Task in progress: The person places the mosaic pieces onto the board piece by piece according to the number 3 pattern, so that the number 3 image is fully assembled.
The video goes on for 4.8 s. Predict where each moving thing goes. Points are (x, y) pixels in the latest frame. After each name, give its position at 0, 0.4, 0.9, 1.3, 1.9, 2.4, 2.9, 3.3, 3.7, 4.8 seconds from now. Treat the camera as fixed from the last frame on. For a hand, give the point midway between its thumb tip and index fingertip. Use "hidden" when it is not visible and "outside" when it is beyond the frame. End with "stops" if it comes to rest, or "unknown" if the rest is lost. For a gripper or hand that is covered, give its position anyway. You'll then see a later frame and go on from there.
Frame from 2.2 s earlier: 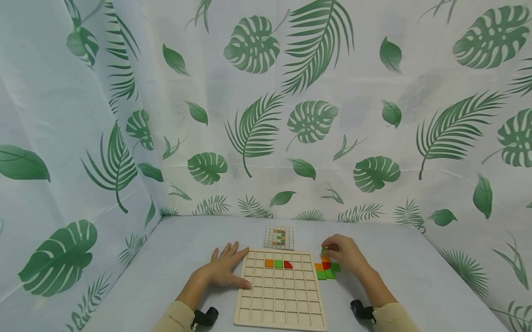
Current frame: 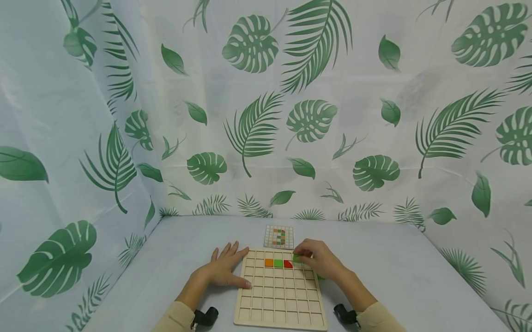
green square tile: (297, 258) (294, 261) (290, 265) (289, 268) (288, 270) stops
right hand: (303, 256) (301, 259) (298, 263) (297, 265) (297, 266) (296, 269) (296, 270) (295, 271) (296, 272) (304, 253)

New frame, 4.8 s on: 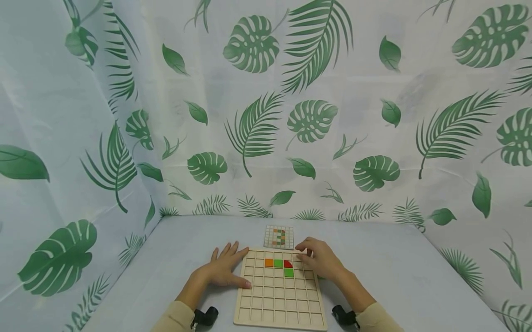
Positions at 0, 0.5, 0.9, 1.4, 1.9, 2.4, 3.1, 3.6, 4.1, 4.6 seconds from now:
right hand: (304, 253) (310, 250) (318, 249) (321, 252) (328, 249) (329, 252) (329, 255) stops

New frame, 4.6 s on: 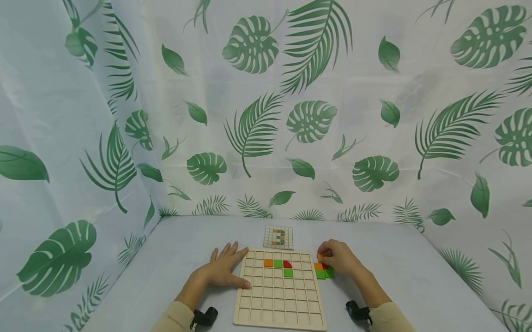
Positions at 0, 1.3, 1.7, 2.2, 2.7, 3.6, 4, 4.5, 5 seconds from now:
orange square tile: (321, 256) (312, 255) (306, 257) (302, 259) (297, 261) (291, 271) (289, 274) stops
right hand: (327, 257) (318, 252) (313, 254) (309, 256) (304, 258) (298, 268) (297, 271) stops

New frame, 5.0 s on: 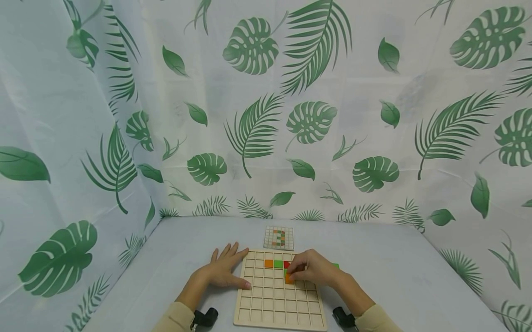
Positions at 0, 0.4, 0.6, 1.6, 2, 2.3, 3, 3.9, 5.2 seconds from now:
right hand: (296, 275) (296, 279) (296, 281) (298, 284) (298, 284) (298, 284) (299, 261) (319, 254) (336, 258)

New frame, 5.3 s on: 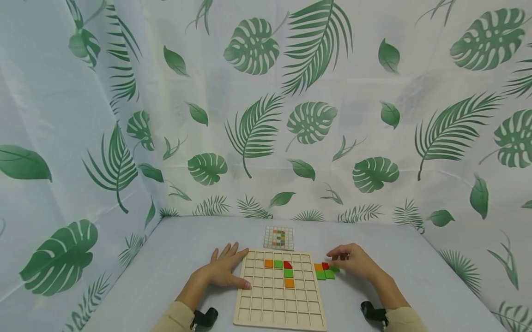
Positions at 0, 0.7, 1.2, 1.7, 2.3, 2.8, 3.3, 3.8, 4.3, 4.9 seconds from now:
green square tile: (335, 268) (334, 267) (334, 267) (334, 261) (317, 257) (296, 261) (285, 268) (280, 277) stops
right hand: (337, 259) (338, 266) (340, 266) (340, 262) (322, 255) (303, 259) (293, 267) (287, 276) (287, 278) (287, 280)

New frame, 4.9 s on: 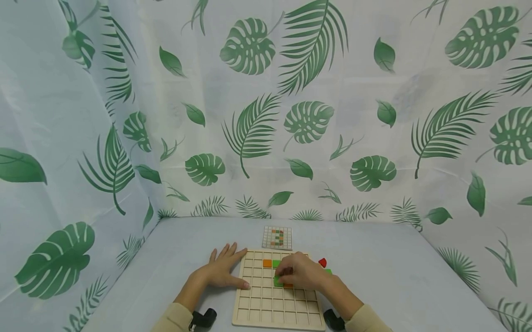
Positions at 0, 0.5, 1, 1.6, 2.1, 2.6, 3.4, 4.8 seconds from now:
right hand: (285, 280) (285, 281) (285, 283) (285, 282) (297, 263) (310, 259) (320, 258) (325, 275)

